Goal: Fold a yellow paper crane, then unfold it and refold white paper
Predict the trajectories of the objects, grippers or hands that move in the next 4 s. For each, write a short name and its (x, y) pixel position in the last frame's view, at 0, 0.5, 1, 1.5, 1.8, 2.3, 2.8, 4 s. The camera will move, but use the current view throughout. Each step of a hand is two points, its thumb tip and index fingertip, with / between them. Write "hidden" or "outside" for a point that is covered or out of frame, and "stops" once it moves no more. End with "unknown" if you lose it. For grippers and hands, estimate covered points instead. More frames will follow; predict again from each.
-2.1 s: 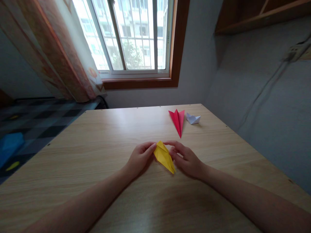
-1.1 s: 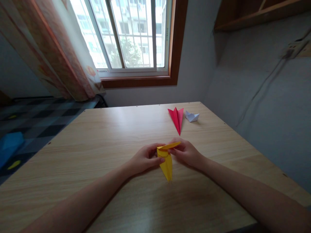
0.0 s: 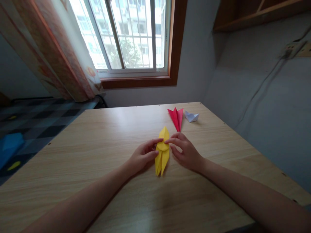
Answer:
yellow origami paper: (163, 150) (168, 142) (160, 137) (161, 150) (164, 153) (164, 153) (161, 150) (165, 153)
left hand: (159, 153)/(163, 141) (164, 154)/(165, 154) (159, 146)/(158, 148) (162, 148)/(157, 149) (165, 153)/(159, 156) (164, 151)/(163, 150) (160, 146)/(163, 146) (164, 153)/(162, 152)
right hand: (171, 146)/(165, 143) (169, 148)/(169, 150) (172, 151)/(170, 146) (169, 150)/(168, 143) (170, 147)/(178, 144) (170, 151)/(161, 149) (171, 154)/(162, 154) (165, 151)/(166, 148)

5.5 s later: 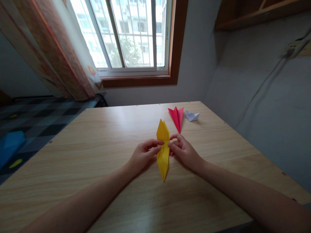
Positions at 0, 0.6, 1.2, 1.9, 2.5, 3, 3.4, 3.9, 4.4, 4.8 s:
yellow origami paper: (164, 148) (155, 141) (153, 139) (155, 138) (155, 138) (165, 149) (167, 150) (166, 147) stops
left hand: (162, 148)/(163, 145) (154, 141)/(154, 134) (153, 142)/(153, 134) (156, 141)/(154, 131) (154, 139)/(153, 132) (166, 155)/(168, 142) (166, 156)/(168, 142) (163, 154)/(168, 139) (163, 150)/(162, 142) (163, 148)/(159, 139)
right hand: (168, 144)/(169, 141) (168, 152)/(167, 151) (169, 152)/(168, 152) (166, 152)/(168, 148) (169, 152)/(167, 153) (168, 151)/(168, 145) (170, 149)/(169, 144) (173, 145)/(170, 139) (167, 152)/(163, 146) (167, 151)/(163, 144)

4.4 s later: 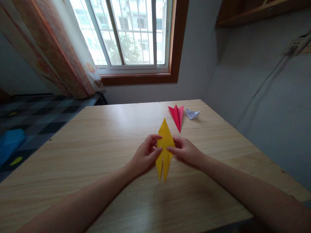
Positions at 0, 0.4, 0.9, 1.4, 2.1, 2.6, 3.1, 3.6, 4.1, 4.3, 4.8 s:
yellow origami paper: (164, 148) (165, 146) (165, 145) (165, 145) (164, 138) (160, 145) (161, 145) (161, 145) (163, 154) (164, 158) (162, 157)
left hand: (163, 148)/(162, 140) (163, 146)/(159, 137) (156, 142)/(157, 143) (156, 142)/(160, 137) (168, 157)/(165, 137) (161, 145)/(160, 138) (161, 143)/(160, 139) (165, 151)/(163, 137) (166, 158)/(170, 143) (167, 160)/(172, 147) (161, 144)/(163, 148)
right hand: (166, 150)/(163, 144) (167, 149)/(163, 142) (167, 148)/(163, 141) (168, 146)/(164, 140) (168, 151)/(162, 143) (170, 147)/(163, 140) (167, 152)/(168, 153) (169, 149)/(166, 149) (166, 152)/(166, 150) (167, 149)/(167, 151) (166, 154)/(164, 148)

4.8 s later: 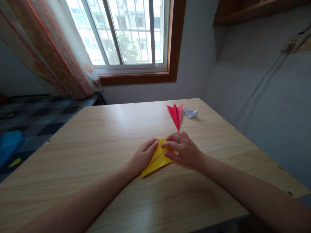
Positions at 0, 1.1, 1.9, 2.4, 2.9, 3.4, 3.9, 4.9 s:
yellow origami paper: (160, 156) (160, 143) (161, 142) (163, 139) (173, 131) (165, 133) (162, 135) (162, 139)
left hand: (160, 143)/(162, 147) (158, 140)/(160, 136) (153, 136)/(151, 141) (153, 136)/(157, 135) (158, 143)/(151, 137) (154, 140)/(153, 143) (155, 139)/(151, 140) (157, 141)/(156, 137)
right hand: (165, 153)/(162, 147) (172, 143)/(169, 145) (174, 139)/(174, 138) (177, 132)/(176, 131) (180, 129)/(182, 128) (175, 130)/(175, 129) (178, 128)/(182, 129) (168, 143)/(168, 138)

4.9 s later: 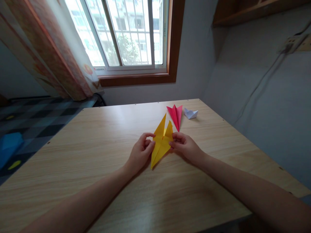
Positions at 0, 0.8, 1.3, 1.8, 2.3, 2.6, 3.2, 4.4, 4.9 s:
yellow origami paper: (162, 140) (164, 140) (160, 143) (158, 139) (156, 146) (153, 145) (158, 142) (157, 138) (158, 136)
left hand: (157, 142)/(156, 138) (160, 150)/(160, 140) (157, 143)/(156, 143) (148, 137)/(146, 138) (153, 143)/(147, 136) (152, 139)/(147, 136) (155, 140)/(155, 135) (144, 131)/(146, 135) (142, 129)/(145, 133)
right hand: (168, 144)/(168, 139) (169, 141)/(168, 139) (168, 146)/(166, 145) (172, 141)/(169, 140) (175, 139)/(171, 132) (167, 152)/(164, 138) (179, 134)/(179, 135) (174, 142)/(169, 143) (176, 137)/(170, 138)

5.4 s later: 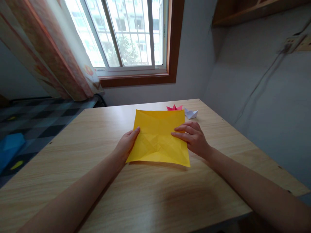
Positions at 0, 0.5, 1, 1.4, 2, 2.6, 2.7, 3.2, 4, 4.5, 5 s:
yellow origami paper: (158, 137) (159, 137) (159, 137) (158, 140) (156, 143) (154, 146) (154, 144) (141, 136) (118, 124) (112, 122) (109, 123)
red paper airplane: (175, 108) (175, 108) (175, 108) (175, 108) (175, 108) (175, 108) (175, 108) (175, 108) (173, 112) (170, 113) (159, 115)
left hand: (142, 128)/(145, 131) (142, 131)/(146, 129) (137, 130)/(134, 124) (155, 149)/(157, 142) (163, 162)/(158, 141) (158, 148)/(154, 135) (156, 145)/(155, 133) (140, 135)/(138, 126) (127, 132)/(122, 126) (121, 129)/(116, 124) (141, 130)/(144, 125)
right hand: (178, 136)/(170, 135) (178, 136)/(170, 136) (177, 136)/(170, 136) (179, 141)/(168, 141) (168, 156)/(164, 141) (166, 167)/(161, 146) (166, 168)/(160, 147) (168, 153)/(165, 142) (176, 139)/(175, 132) (175, 139)/(175, 132) (172, 144)/(168, 138)

